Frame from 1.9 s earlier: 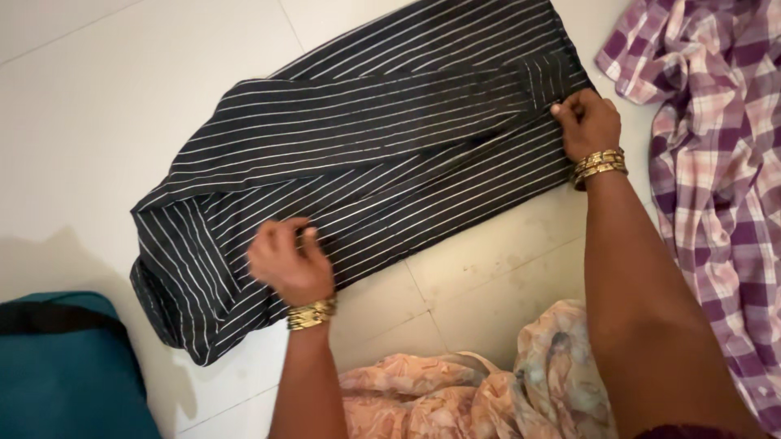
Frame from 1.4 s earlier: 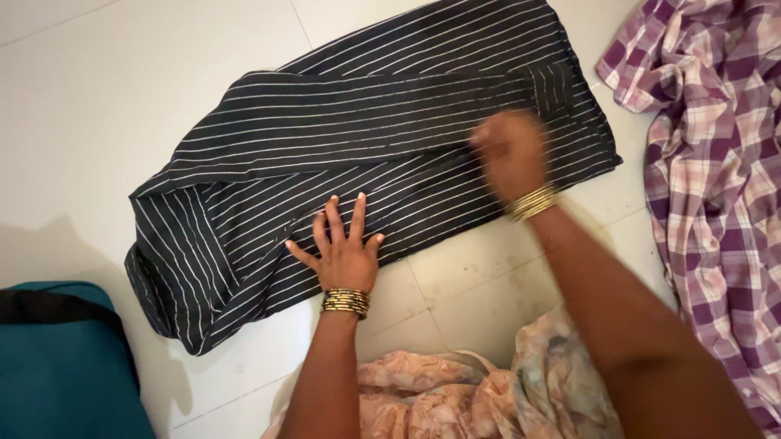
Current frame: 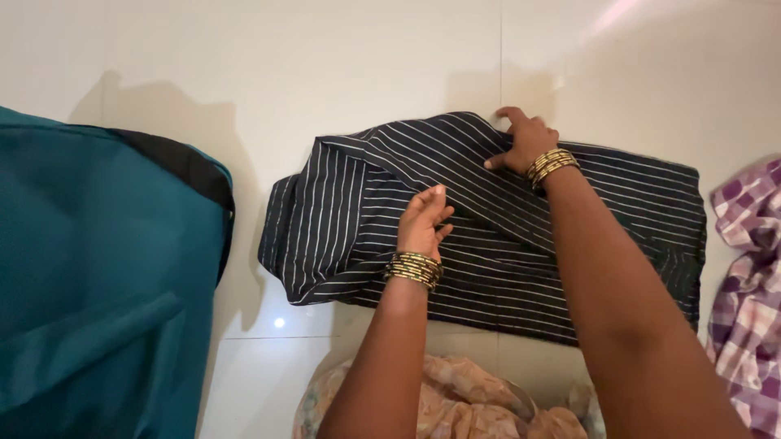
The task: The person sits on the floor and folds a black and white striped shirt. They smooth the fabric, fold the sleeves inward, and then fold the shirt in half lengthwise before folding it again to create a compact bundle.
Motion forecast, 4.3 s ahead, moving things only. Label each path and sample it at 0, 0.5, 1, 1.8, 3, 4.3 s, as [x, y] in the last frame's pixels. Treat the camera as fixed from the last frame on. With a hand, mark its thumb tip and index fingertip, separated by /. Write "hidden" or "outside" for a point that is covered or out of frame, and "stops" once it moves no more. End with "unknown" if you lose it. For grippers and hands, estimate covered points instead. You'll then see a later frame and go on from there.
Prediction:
black and white striped shirt: [478, 234] [469, 257] [464, 260] [464, 269] [485, 259] [482, 259]
left hand: [441, 187]/[442, 189] [429, 205]/[419, 217] [426, 209]/[421, 213] [422, 203]/[427, 207] [330, 192]/[341, 178] [474, 244]/[464, 205]
right hand: [488, 165]/[499, 118] [535, 259]/[534, 237] [659, 218]/[664, 216] [661, 281]/[705, 277] [627, 236]/[666, 219] [619, 230]/[659, 211]

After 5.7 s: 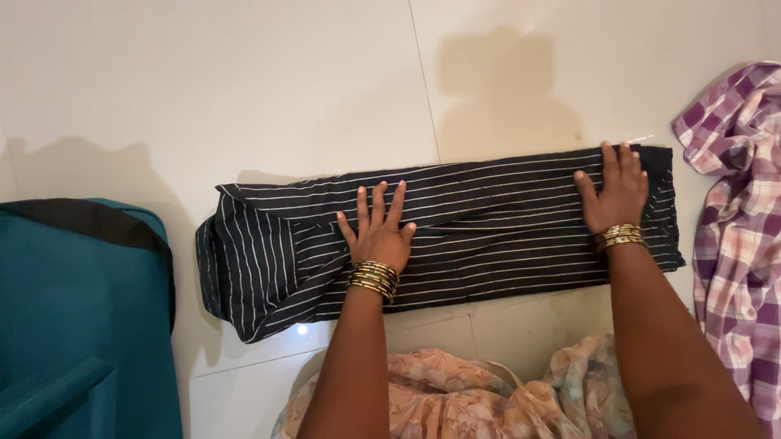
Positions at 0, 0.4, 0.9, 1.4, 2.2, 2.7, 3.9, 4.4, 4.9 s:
left hand: [415, 224]/[403, 183] [417, 224]/[403, 183] [416, 227]/[402, 185] [419, 224]/[407, 183] [327, 213]/[275, 191] [310, 285]/[285, 248] [302, 283]/[276, 251] stops
right hand: [578, 173]/[608, 142] [600, 170]/[645, 146] [418, 251]/[429, 195] [607, 178]/[660, 168] [419, 235]/[434, 188] [420, 240]/[438, 197] [617, 211]/[668, 188] [581, 167]/[598, 149] [582, 199]/[610, 173]

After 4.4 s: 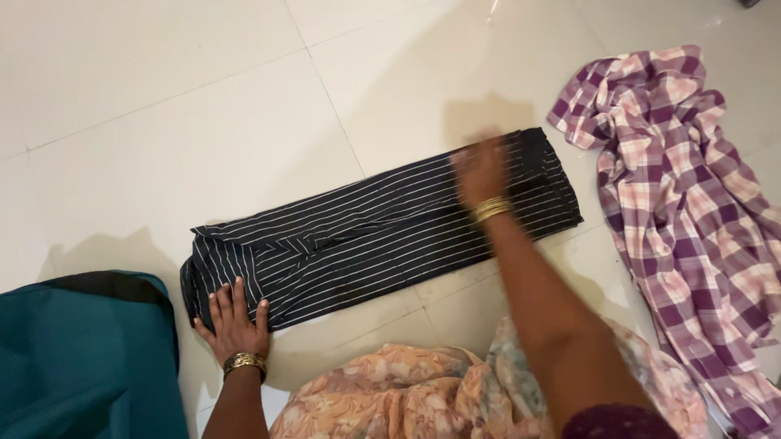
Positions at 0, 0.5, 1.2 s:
left hand: [265, 302]/[238, 279] [265, 302]/[237, 280] [276, 289]/[248, 267]
right hand: [471, 148]/[485, 131] [485, 175]/[505, 147] [364, 255]/[374, 215]

